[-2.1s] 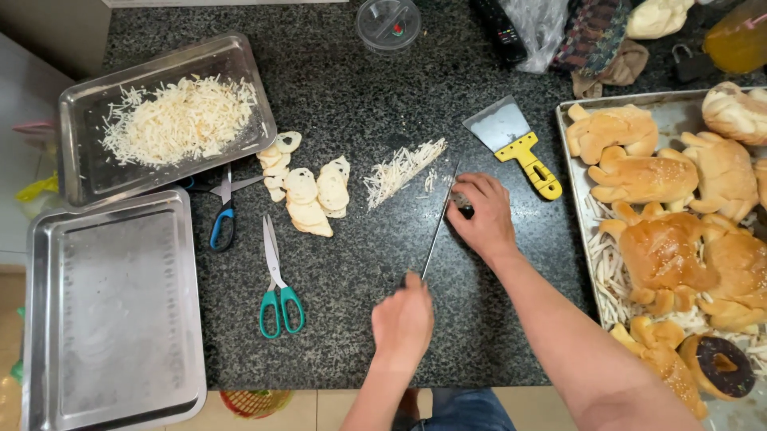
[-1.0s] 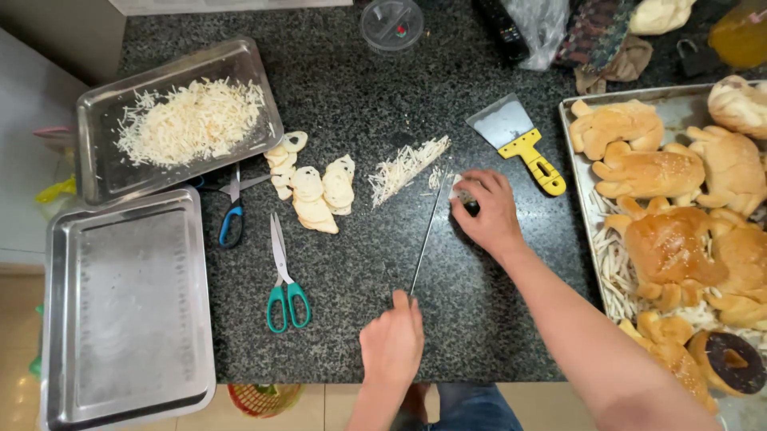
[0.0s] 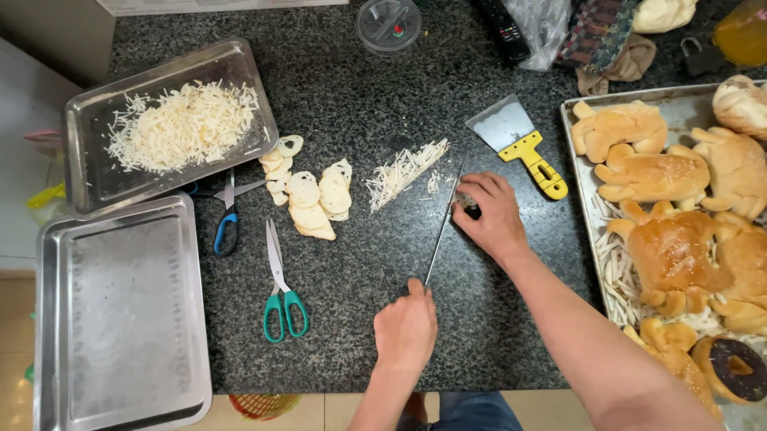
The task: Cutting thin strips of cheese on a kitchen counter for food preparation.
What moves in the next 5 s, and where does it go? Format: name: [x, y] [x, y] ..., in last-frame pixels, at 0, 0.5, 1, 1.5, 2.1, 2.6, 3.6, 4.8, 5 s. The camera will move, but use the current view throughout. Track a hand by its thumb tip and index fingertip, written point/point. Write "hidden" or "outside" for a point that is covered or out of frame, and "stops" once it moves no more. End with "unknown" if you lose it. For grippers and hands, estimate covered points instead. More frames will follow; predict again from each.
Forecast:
long kitchen knife: [441, 236] [440, 242] [436, 250] [438, 239] [444, 232] [437, 257] [445, 237] [440, 251] [431, 270]
left hand: [426, 294]/[413, 299] [426, 301]/[412, 303] [422, 311]/[409, 314] [424, 298]/[412, 301] [429, 290]/[417, 293] [422, 319]/[409, 321] [429, 297]/[417, 301] [425, 314]/[412, 314] [415, 335]/[403, 335]

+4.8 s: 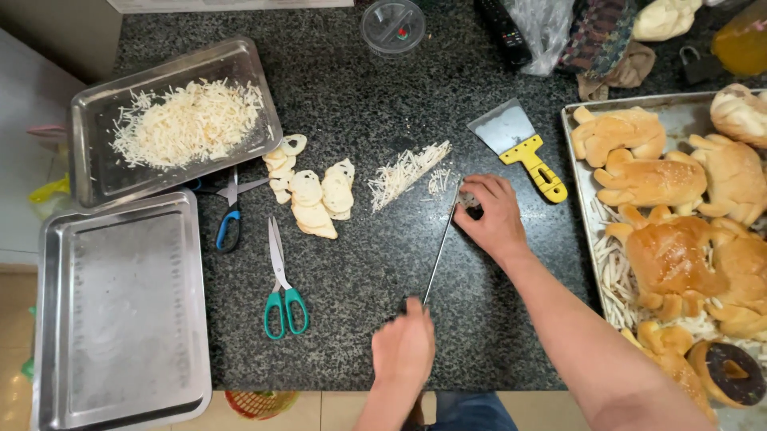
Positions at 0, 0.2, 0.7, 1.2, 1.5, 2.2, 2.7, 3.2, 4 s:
long kitchen knife: [440, 253] [431, 271] [447, 239] [445, 239] [445, 240] [441, 250] [432, 274] [446, 239] [448, 233]
left hand: [424, 314]/[411, 314] [414, 335]/[402, 335] [430, 298]/[417, 299] [430, 298]/[415, 296] [430, 300]/[418, 302] [426, 311]/[413, 314] [416, 338]/[404, 340] [430, 297]/[418, 301] [434, 293]/[423, 298]

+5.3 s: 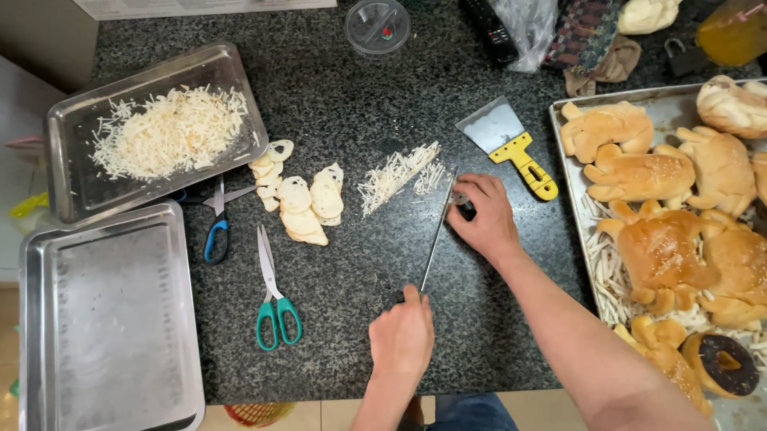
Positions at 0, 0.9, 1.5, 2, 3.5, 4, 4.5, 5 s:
long kitchen knife: [436, 241] [440, 230] [427, 273] [439, 242] [434, 255] [424, 262] [441, 242] [437, 248]
left hand: [423, 301]/[409, 304] [427, 288]/[417, 296] [412, 338]/[400, 342] [426, 302]/[413, 307] [421, 318]/[410, 323] [415, 324]/[402, 325] [429, 305]/[417, 308] [425, 308]/[412, 310]

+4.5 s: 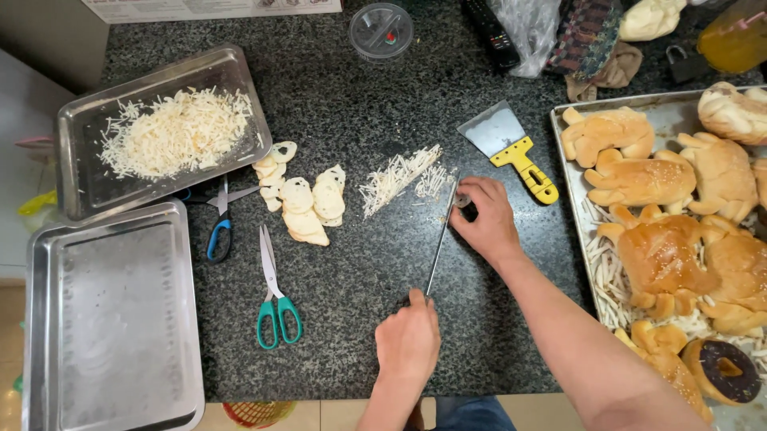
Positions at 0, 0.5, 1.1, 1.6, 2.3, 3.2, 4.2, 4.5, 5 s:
long kitchen knife: [441, 244] [438, 250] [442, 242] [428, 252] [439, 246] [446, 229] [433, 277] [435, 253] [442, 246]
left hand: [428, 307]/[416, 310] [425, 310]/[412, 312] [431, 301]/[418, 307] [416, 314]/[404, 317] [426, 306]/[413, 310] [435, 287]/[423, 290] [420, 341]/[408, 345] [422, 312]/[410, 315] [428, 306]/[416, 311]

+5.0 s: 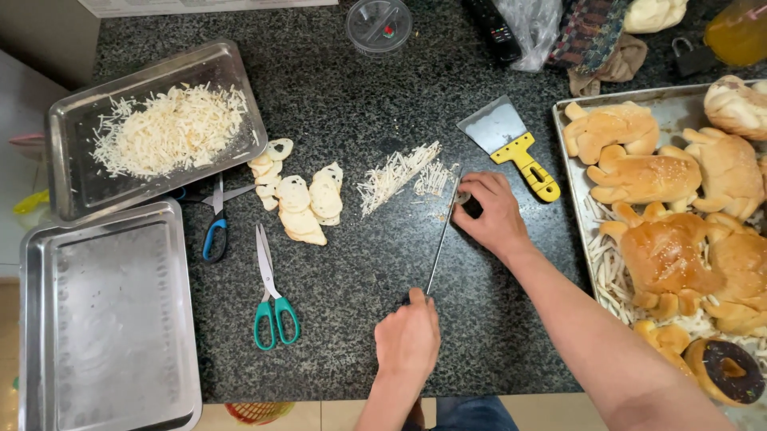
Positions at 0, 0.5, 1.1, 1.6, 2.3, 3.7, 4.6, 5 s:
long kitchen knife: [441, 244] [444, 239] [434, 268] [445, 240] [446, 232] [442, 241] [445, 239] [442, 251]
left hand: [428, 305]/[416, 310] [432, 301]/[419, 304] [420, 332]/[408, 334] [430, 300]/[418, 304] [433, 290]/[421, 295] [428, 302]/[415, 307] [430, 299]/[420, 306] [427, 313]/[414, 316]

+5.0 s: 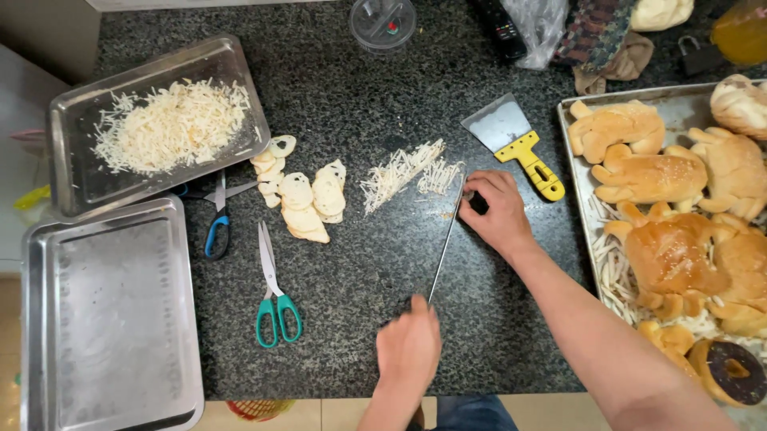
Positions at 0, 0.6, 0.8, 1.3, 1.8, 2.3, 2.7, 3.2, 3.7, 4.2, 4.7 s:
long kitchen knife: [445, 250] [433, 249] [446, 246] [449, 239] [449, 241] [436, 248] [449, 242] [447, 249] [440, 269] [450, 244] [454, 230]
left hand: [429, 312]/[416, 315] [420, 309]/[409, 314] [431, 305]/[418, 308] [435, 297]/[424, 301] [435, 301]/[424, 304] [425, 308]/[413, 311] [435, 302]/[422, 304] [434, 312]/[421, 309] [427, 332]/[415, 338] [436, 304]/[423, 308] [440, 290]/[427, 292]

